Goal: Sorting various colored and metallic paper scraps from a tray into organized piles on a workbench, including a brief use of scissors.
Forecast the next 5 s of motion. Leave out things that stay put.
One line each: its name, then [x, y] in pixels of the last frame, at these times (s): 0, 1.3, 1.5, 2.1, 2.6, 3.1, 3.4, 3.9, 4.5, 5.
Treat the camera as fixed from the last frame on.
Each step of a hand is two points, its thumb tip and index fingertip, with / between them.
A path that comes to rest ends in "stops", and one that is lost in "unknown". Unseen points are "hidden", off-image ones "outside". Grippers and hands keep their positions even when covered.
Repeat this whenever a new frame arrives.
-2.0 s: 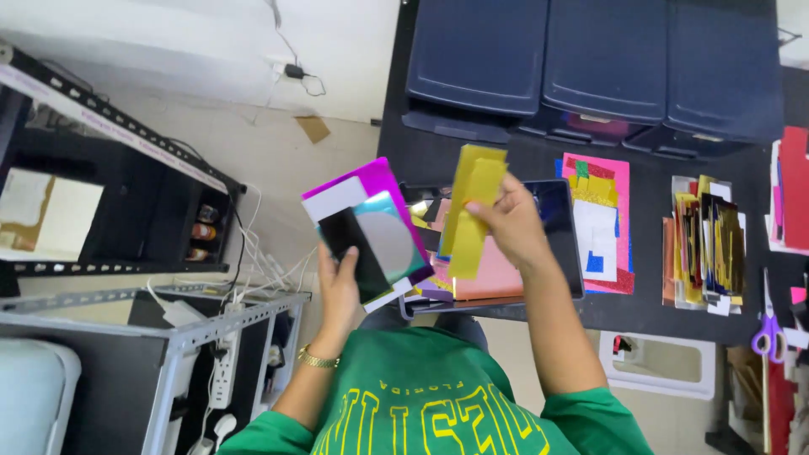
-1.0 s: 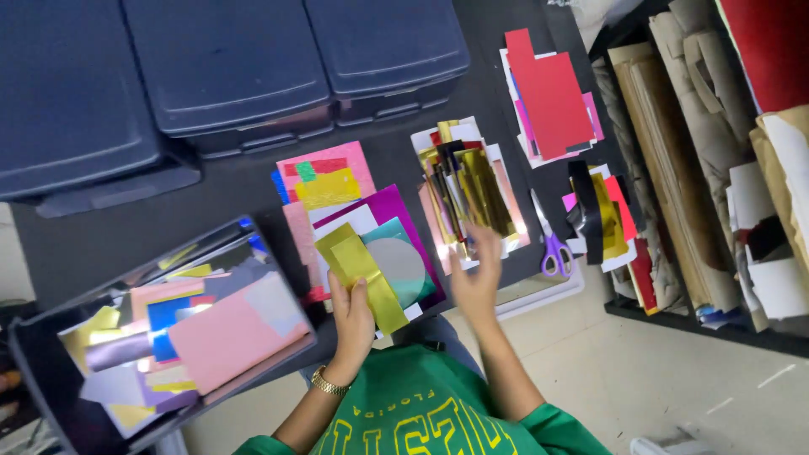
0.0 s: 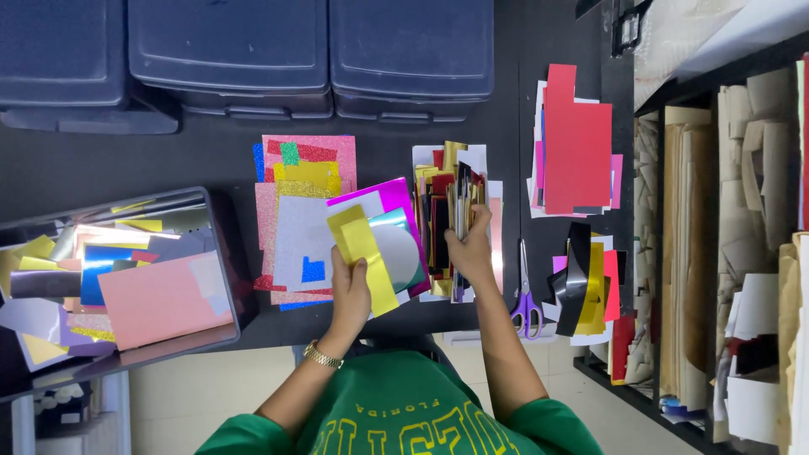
gold foil strips: [363, 259] [438, 221] [432, 213] [423, 209] hidden hidden hidden hidden hidden hidden
stack of magenta, teal and white sheets: [382, 243] [456, 216] [466, 205] [471, 201] hidden hidden hidden hidden hidden hidden
bunch of gold and dark foil scraps: [463, 215] [488, 216] [456, 211] [461, 229] [457, 222] [456, 227] [460, 227] [457, 224] [455, 211] [454, 212]
left hand: [363, 263]/[353, 240] [436, 228]/[421, 200] [435, 226]/[418, 200] [438, 231]/[414, 206] [457, 235]/[420, 210] [419, 235]/[397, 227] [430, 239]/[404, 225] [449, 252]/[432, 212] [455, 250]/[439, 211] [453, 245]/[436, 205]
right hand: [448, 233]/[469, 206] [474, 242]/[487, 208] [437, 232]/[452, 212] [460, 242]/[476, 214] [456, 237]/[485, 215] [493, 232]/[503, 223] [490, 233]/[501, 219] [475, 229]/[493, 218] [459, 227]/[481, 206] [447, 230]/[476, 203]

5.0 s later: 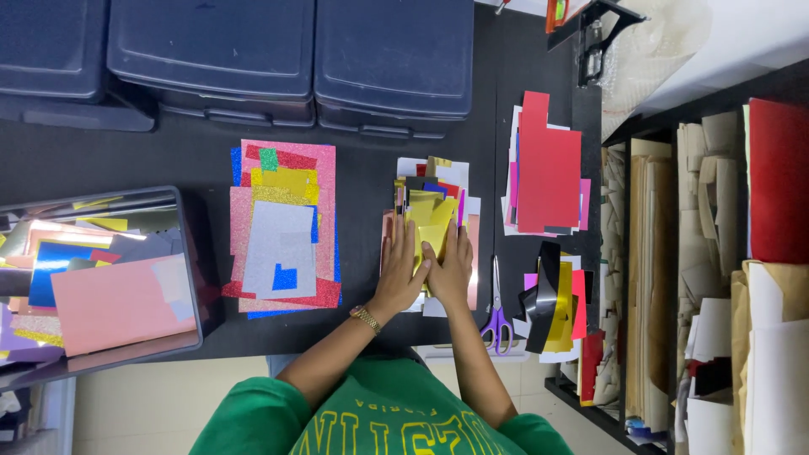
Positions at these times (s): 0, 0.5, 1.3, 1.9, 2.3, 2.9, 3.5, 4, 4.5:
bunch of gold and dark foil scraps: [430, 227] [412, 241] stops
orange sheet with pink back: [123, 305] [123, 305] [65, 331] [303, 207] [292, 291] [36, 285] [109, 277] [469, 227] [551, 179]
orange sheet with pink back: hidden hidden [44, 308] [103, 309] [105, 309] [10, 293] [90, 283] [464, 229] [548, 182]
left hand: [428, 259]/[413, 220] [318, 284]/[285, 244] outside [73, 324]/[78, 278] [84, 305]/[85, 279] outside [33, 310]/[40, 277] [247, 276]/[247, 242] [121, 299]/[99, 286]
right hand: [423, 244]/[452, 219] [432, 252]/[453, 229] [184, 289]/[181, 254] [290, 280]/[294, 265] [221, 324]/[247, 301] [97, 312]/[98, 282] [144, 314]/[160, 288] [458, 277]/[478, 266] [567, 208]/[581, 198]

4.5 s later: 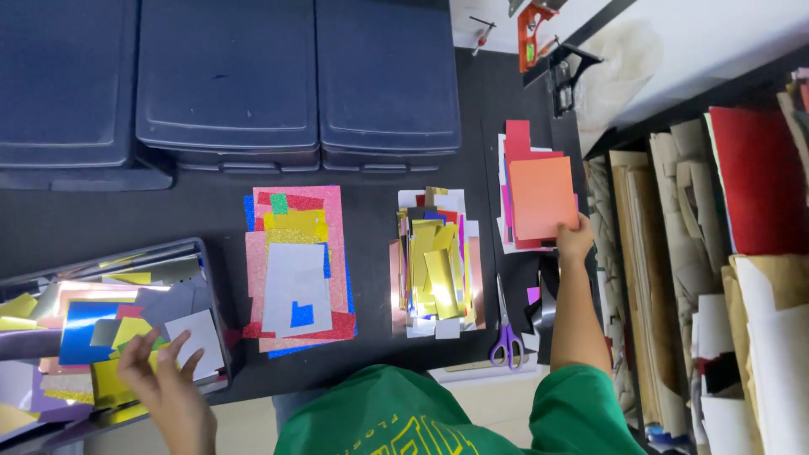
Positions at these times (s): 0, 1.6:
left hand: [164, 350]/[143, 339] [85, 316]/[71, 311]

